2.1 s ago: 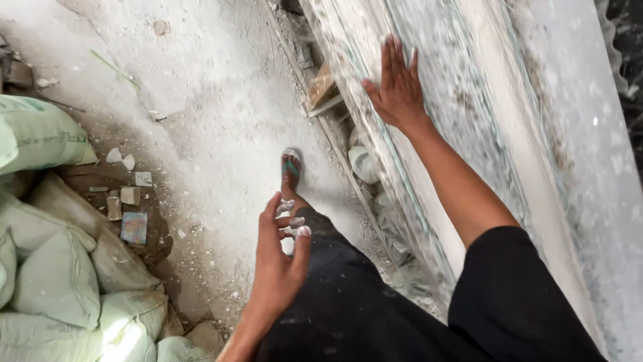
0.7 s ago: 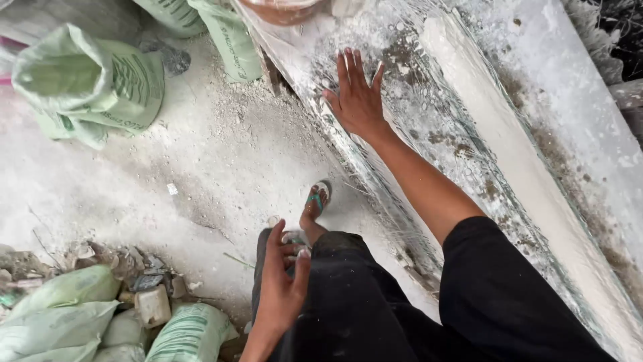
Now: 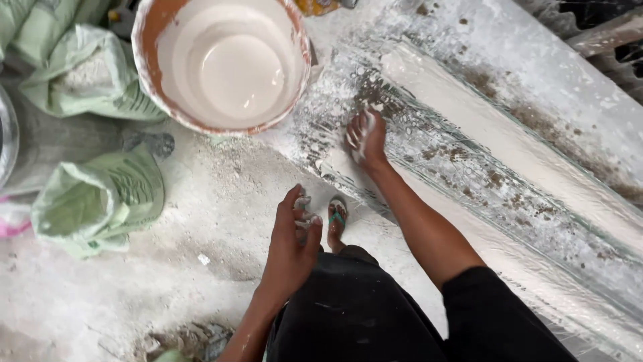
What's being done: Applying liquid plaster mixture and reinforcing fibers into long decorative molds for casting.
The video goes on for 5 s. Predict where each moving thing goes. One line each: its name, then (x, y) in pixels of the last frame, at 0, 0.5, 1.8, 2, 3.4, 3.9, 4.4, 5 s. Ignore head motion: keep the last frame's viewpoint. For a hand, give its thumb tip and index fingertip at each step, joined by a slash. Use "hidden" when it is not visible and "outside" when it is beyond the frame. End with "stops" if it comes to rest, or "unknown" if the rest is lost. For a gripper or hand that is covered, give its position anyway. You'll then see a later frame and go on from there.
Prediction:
left hand: (317, 222)/(299, 187) (335, 139)/(346, 119) (380, 152)/(400, 157) (407, 175)/(423, 177) (635, 344)/(640, 344) (631, 355)/(636, 358) outside outside
right hand: (370, 106)/(367, 125) (335, 171)/(349, 143) (441, 222)/(463, 215) (459, 237)/(479, 233) outside outside outside outside

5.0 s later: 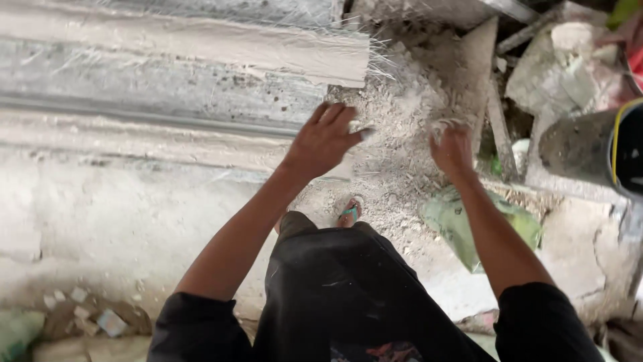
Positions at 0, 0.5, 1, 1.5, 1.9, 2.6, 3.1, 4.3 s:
plaster-soaked fiber tuft: hidden (361, 138) (400, 157) (327, 154) (324, 146) (337, 138) hidden hidden
left hand: (351, 134)/(371, 129) (369, 163)/(355, 139) (358, 154)/(356, 152) (318, 157)/(319, 153) (323, 166)/(313, 148) (335, 175)/(328, 156) (303, 180)/(295, 164) (93, 153)/(75, 145)
right hand: (434, 126)/(440, 123) (364, 130)/(371, 144) (390, 142)/(383, 146) (334, 162)/(332, 149) (332, 152)/(332, 139) (343, 141)/(351, 127) (336, 152)/(340, 137) (72, 139)/(22, 114)

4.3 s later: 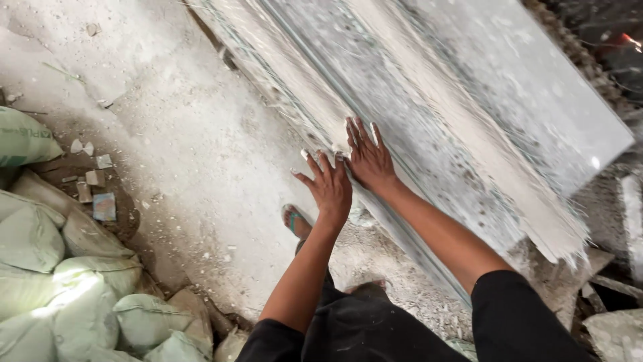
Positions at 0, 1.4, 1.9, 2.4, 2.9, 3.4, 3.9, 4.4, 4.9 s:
left hand: (340, 172)/(336, 154) outside outside outside outside outside outside outside outside
right hand: (344, 154)/(349, 122) outside (306, 24)/outside outside outside outside outside outside outside

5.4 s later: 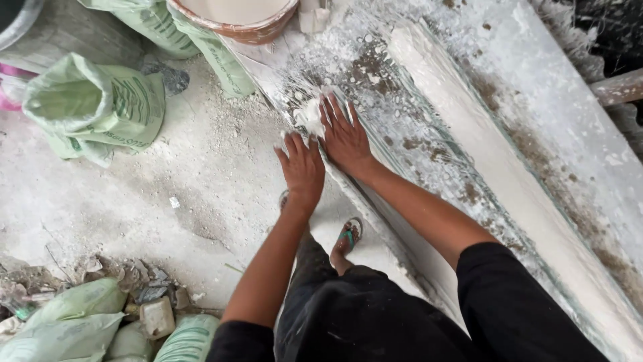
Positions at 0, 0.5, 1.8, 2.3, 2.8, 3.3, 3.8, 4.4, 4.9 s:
left hand: (313, 155)/(309, 137) (253, 88)/(251, 73) outside outside outside outside outside outside outside
right hand: (319, 134)/(322, 100) (307, 110)/(335, 85) outside/(550, 349) outside outside outside outside outside outside

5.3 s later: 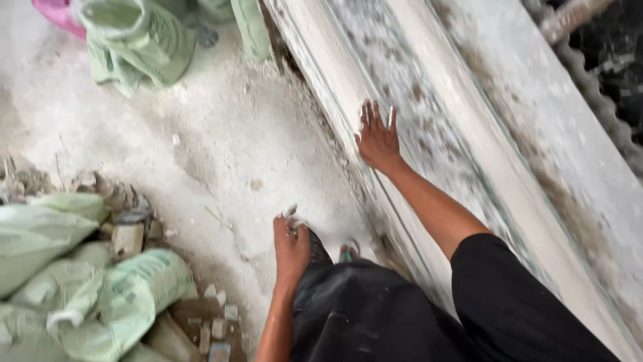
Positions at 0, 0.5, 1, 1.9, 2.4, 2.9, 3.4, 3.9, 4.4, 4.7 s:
left hand: (301, 225)/(294, 208) (265, 90)/(266, 77) outside outside outside (414, 52)/(431, 64) (467, 139)/(482, 148) (547, 279)/(559, 291) outside outside
right hand: (355, 133)/(364, 104) (282, 12)/outside outside outside (395, 22)/(418, 37) (427, 90)/(452, 95) (465, 166)/(492, 170) (553, 359)/outside outside outside

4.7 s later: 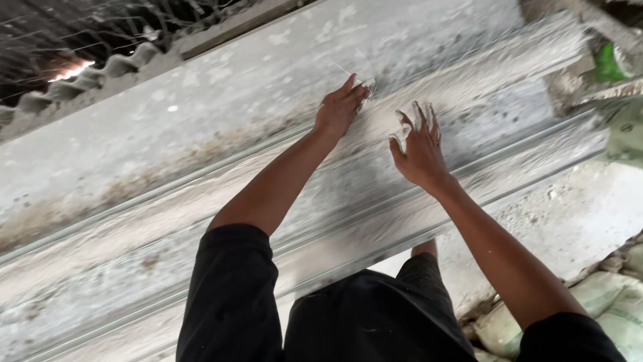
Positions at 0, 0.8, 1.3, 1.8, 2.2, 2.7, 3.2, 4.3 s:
plaster-soaked fiber tuft: hidden hidden hidden outside outside (586, 16) (537, 36) (532, 27)
left hand: (330, 113)/(361, 105) (520, 34)/(551, 18) (513, 71)/(509, 64) (494, 88)/(481, 87) (535, 60)/(507, 40) (540, 36)/(535, 37) (522, 50)/(510, 49) (542, 56)/(519, 41)
right hand: (391, 140)/(401, 112) (601, 17)/outside (546, 26)/(546, 12) (520, 24)/(519, 6) outside/(543, 6) (578, 10)/(573, 13) (534, 46)/(520, 31) (530, 23)/(510, 15)

